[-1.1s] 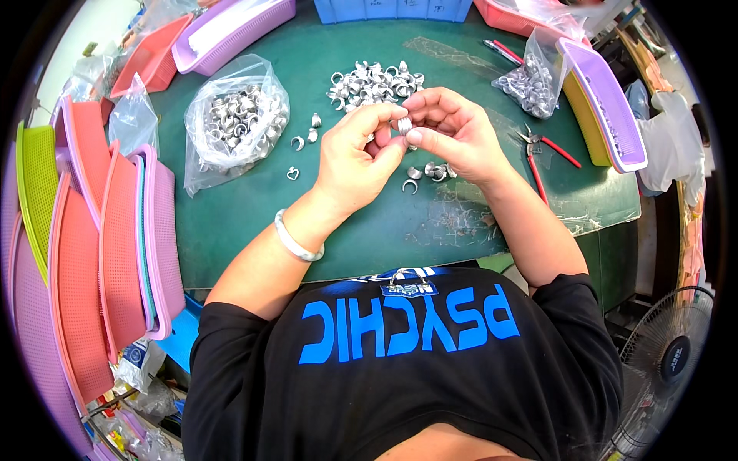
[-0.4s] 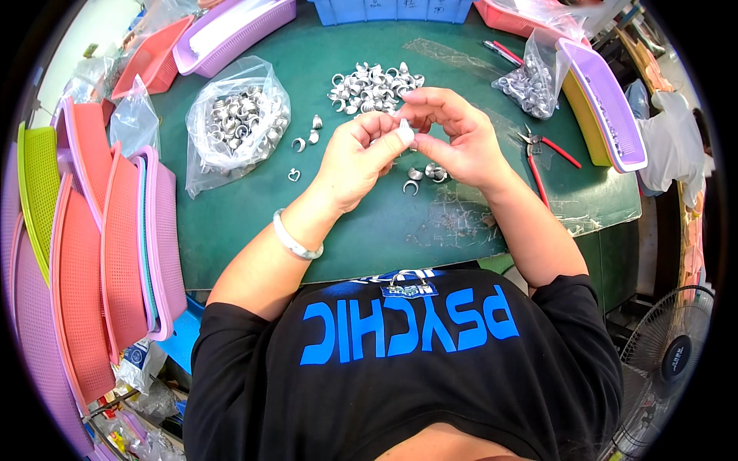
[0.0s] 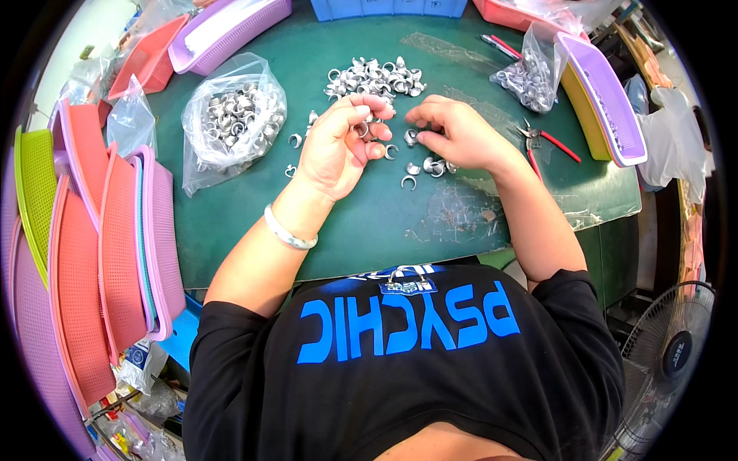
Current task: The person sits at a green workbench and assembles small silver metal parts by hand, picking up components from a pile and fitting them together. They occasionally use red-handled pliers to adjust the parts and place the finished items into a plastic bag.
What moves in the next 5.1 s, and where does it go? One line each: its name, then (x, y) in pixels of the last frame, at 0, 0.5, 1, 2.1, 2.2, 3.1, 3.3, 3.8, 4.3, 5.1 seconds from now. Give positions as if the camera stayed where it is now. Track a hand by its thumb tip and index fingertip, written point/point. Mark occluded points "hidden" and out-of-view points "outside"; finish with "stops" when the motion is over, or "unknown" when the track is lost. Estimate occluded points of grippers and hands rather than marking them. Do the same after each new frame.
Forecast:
ribbed silver ring: (412, 137) (415, 135) (406, 123) (402, 119) (401, 120) (402, 123) (404, 121) (371, 117) hidden hidden
ribbed silver ring: hidden hidden hidden hidden hidden hidden hidden (416, 134) (416, 134) (407, 114)
handful of silver rings: (361, 129) (368, 141) hidden (375, 150) (374, 150) (372, 142) (374, 142) (366, 135) stops
left hand: (362, 107)/(378, 103) (379, 114)/(385, 115) (401, 121)/(401, 131) (388, 114)/(398, 133) (396, 120)/(401, 135) (407, 137)/(405, 117) (409, 140)/(406, 113) (374, 114)/(377, 103) (378, 119)/(387, 114) (405, 126)/(406, 133)
right hand: (424, 137)/(412, 119) (420, 142)/(417, 125) (408, 136)/(402, 114) (409, 130)/(401, 96) (410, 131)/(402, 95) (416, 132)/(404, 90) (415, 130)/(407, 85) (429, 115)/(415, 97) (427, 130)/(418, 120) (413, 117)/(411, 110)

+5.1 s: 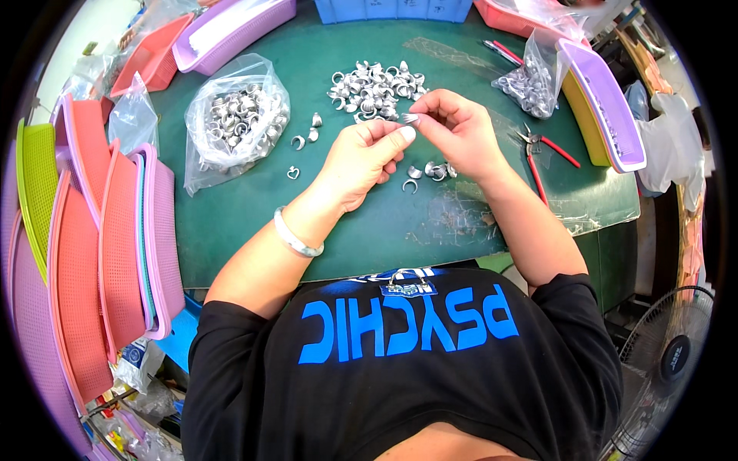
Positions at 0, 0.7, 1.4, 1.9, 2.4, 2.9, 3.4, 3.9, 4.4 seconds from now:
ribbed silver ring: hidden hidden hidden hidden (393, 153) (397, 121) stops
handful of silver rings: (371, 143) (370, 141) (375, 143) (371, 140) (361, 135) (367, 142) (373, 150) (379, 158) (376, 158)
left hand: (408, 130)/(408, 137) (401, 135)/(392, 117) (408, 138)/(407, 132) (400, 125)/(403, 120) (356, 101)/(373, 112) (396, 121)/(397, 128) (393, 122)/(399, 124) stops
right hand: (416, 121)/(413, 114) (412, 131)/(405, 118) (414, 130)/(411, 104) (417, 126)/(411, 103) (394, 165)/(394, 144) (405, 136)/(402, 106) (408, 134)/(408, 100) stops

